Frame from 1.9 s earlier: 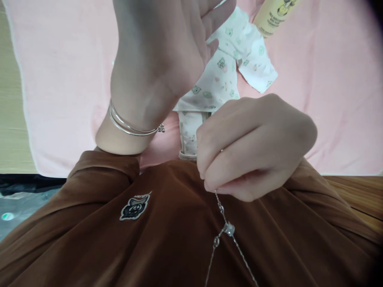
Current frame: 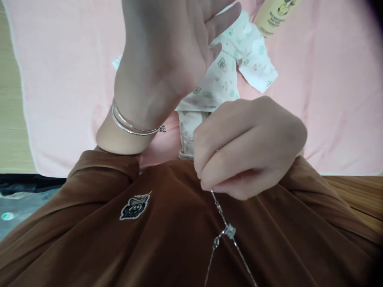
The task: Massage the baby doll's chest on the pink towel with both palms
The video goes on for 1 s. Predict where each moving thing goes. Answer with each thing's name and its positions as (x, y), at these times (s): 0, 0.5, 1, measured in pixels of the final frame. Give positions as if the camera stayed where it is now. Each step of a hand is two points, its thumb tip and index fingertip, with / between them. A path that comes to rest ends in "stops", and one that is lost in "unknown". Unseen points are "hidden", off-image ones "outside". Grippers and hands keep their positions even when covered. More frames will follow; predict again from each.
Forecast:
left hand: (154, 17)/outside (159, 21)/outside outside

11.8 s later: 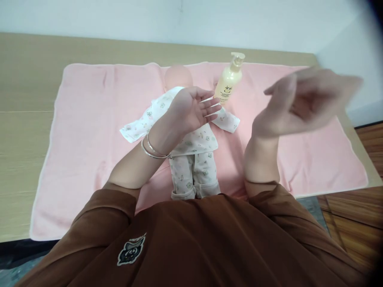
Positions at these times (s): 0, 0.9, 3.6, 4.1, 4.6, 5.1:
left hand: (209, 90)/(211, 89) (201, 50)/(212, 60) unknown

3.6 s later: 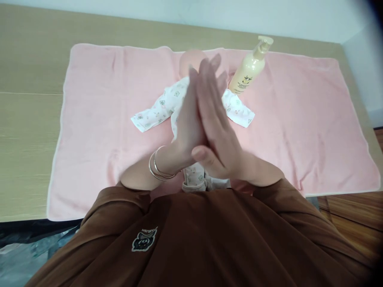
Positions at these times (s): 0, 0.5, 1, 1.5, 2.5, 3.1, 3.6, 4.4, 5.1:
right hand: (183, 156)/(189, 75) (172, 175)/(183, 92) (232, 81)/(215, 57) (184, 132)/(168, 109) (197, 95)/(196, 81) (197, 98)/(203, 81) (197, 99)/(199, 75) (201, 95)/(207, 82) (199, 98)/(201, 87)

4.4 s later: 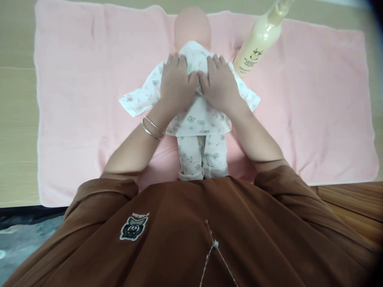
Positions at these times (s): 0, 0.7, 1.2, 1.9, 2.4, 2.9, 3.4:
left hand: (193, 75)/(190, 64) (193, 72)/(186, 65) (191, 62)/(186, 62) (189, 56)/(181, 62) (192, 62)/(184, 68) (191, 64)/(181, 67) (194, 66)/(185, 66)
right hand: (200, 73)/(207, 57) (197, 77)/(200, 63) (198, 78)/(202, 72) (195, 69)/(205, 62) (196, 69)/(203, 67) (196, 70)/(202, 70) (197, 70)/(202, 73)

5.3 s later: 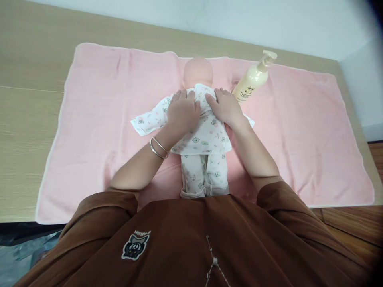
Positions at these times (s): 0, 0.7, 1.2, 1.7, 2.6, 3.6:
left hand: (199, 100)/(196, 95) (197, 95)/(195, 96) (183, 83)/(181, 72) (181, 71)/(178, 61) (216, 39)/(235, 55) (199, 68)/(223, 68)
right hand: (206, 94)/(208, 95) (198, 104)/(201, 94) (205, 96)/(206, 72) (195, 112)/(189, 93) (267, 68)/(264, 35) (254, 75)/(257, 50)

